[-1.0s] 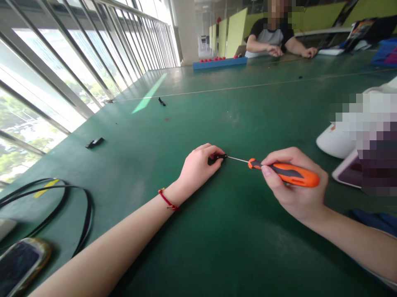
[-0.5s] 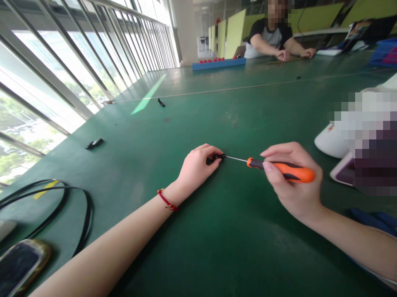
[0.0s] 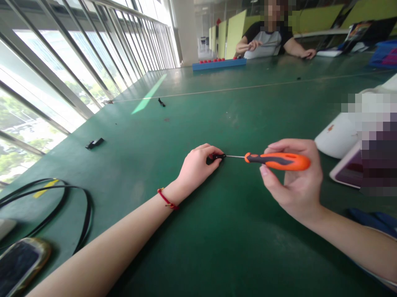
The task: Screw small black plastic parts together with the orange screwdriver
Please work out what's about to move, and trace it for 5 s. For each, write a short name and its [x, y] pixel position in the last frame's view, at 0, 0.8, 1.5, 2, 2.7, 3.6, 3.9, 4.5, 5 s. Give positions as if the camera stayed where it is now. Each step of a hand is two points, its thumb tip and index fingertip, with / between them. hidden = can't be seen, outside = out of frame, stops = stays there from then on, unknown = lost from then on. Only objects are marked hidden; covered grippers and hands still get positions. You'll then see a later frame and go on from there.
orange and black screwdriver: [273, 160] [274, 160] [270, 157] [274, 175] [274, 165] [273, 172] [275, 170] [275, 156] [276, 171]
right hand: [258, 169]/[269, 152] [257, 169]/[269, 146] [257, 170]/[267, 149] [255, 172]/[261, 153] [257, 170]/[267, 150] [257, 166]/[257, 161] [261, 165]/[264, 154] [263, 167]/[275, 149] [260, 168]/[263, 158]

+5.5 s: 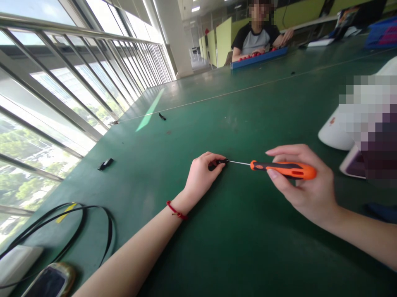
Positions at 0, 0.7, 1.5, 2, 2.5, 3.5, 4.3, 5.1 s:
orange and black screwdriver: [277, 168] [276, 171] [275, 160] [277, 173] [274, 165] [274, 165] [275, 174] [273, 164]
right hand: [267, 171]/[269, 160] [266, 171]/[266, 163] [265, 172]/[269, 154] [263, 171]/[262, 162] [264, 172]/[265, 156] [264, 171]/[266, 157] [262, 174]/[260, 164] [265, 175]/[266, 157]

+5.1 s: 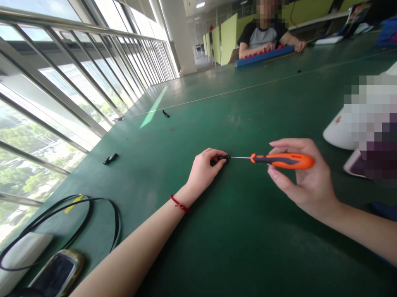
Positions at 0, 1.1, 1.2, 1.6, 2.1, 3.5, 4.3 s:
orange and black screwdriver: [277, 160] [278, 170] [275, 161] [277, 173] [275, 161] [278, 172] [267, 174]
right hand: [268, 171]/[270, 153] [264, 171]/[265, 160] [266, 171]/[271, 153] [264, 173]/[266, 155] [265, 170]/[268, 153] [263, 172]/[261, 162] [262, 174]/[261, 158]

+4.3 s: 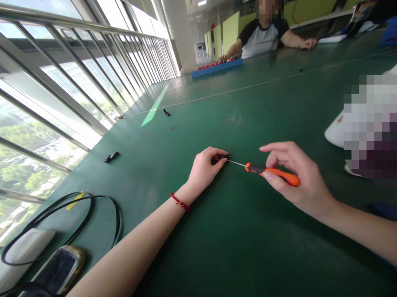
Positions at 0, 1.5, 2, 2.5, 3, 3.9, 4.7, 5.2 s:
orange and black screwdriver: [268, 172] [280, 167] [279, 167] [278, 162] [281, 168] [280, 167] [278, 170] [278, 165]
right hand: [262, 172]/[261, 157] [269, 167]/[269, 168] [268, 166]/[268, 166] [269, 166]/[268, 154] [267, 167]/[270, 145] [272, 164]/[268, 167] [268, 168]/[268, 155] [268, 168]/[269, 157]

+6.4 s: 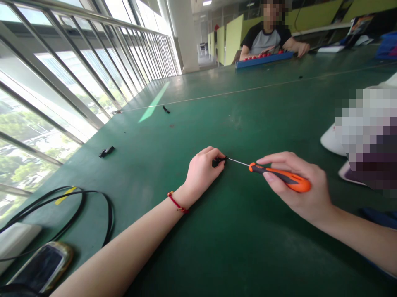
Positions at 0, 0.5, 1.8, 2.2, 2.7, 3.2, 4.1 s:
orange and black screwdriver: [274, 174] [275, 166] [264, 176] [263, 170] [260, 171] [260, 166] [259, 167]
small black plastic part: [219, 160] [219, 160] [216, 157] [216, 158] [217, 157] [222, 157] [232, 166]
left hand: [221, 163]/[225, 161] [221, 163]/[226, 161] [221, 158]/[223, 157] [222, 159]/[224, 158] [223, 158]/[225, 158] [226, 157]/[228, 155] [233, 168]/[232, 167]
right hand: [262, 176]/[261, 162] [263, 175]/[270, 151] [255, 179]/[248, 175] [255, 173]/[248, 169] [252, 176]/[245, 170] [251, 173]/[246, 168] [248, 174]/[244, 170]

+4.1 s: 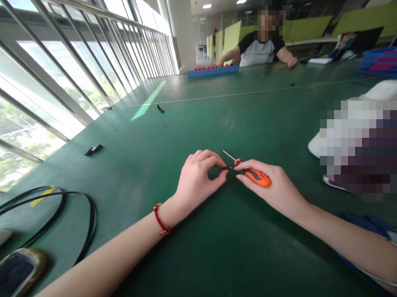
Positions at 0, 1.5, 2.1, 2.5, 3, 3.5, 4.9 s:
orange and black screwdriver: [249, 171] [245, 174] [245, 175] [245, 174] [244, 175] [245, 174] [267, 178]
small black plastic part: [223, 169] [116, 154] [116, 154] [115, 154] [115, 154] [115, 154] [205, 166]
left hand: [224, 171]/[223, 170] [118, 147]/[112, 149] [117, 153]/[112, 153] [116, 153]/[112, 154] [117, 154]/[112, 154] [117, 154]/[113, 154] [210, 167]/[216, 165]
right hand: [238, 178]/[235, 174] [238, 183]/[232, 178] [238, 183]/[232, 178] [238, 184]/[232, 178] [238, 183]/[231, 178] [238, 184]/[231, 178] [253, 181]/[251, 178]

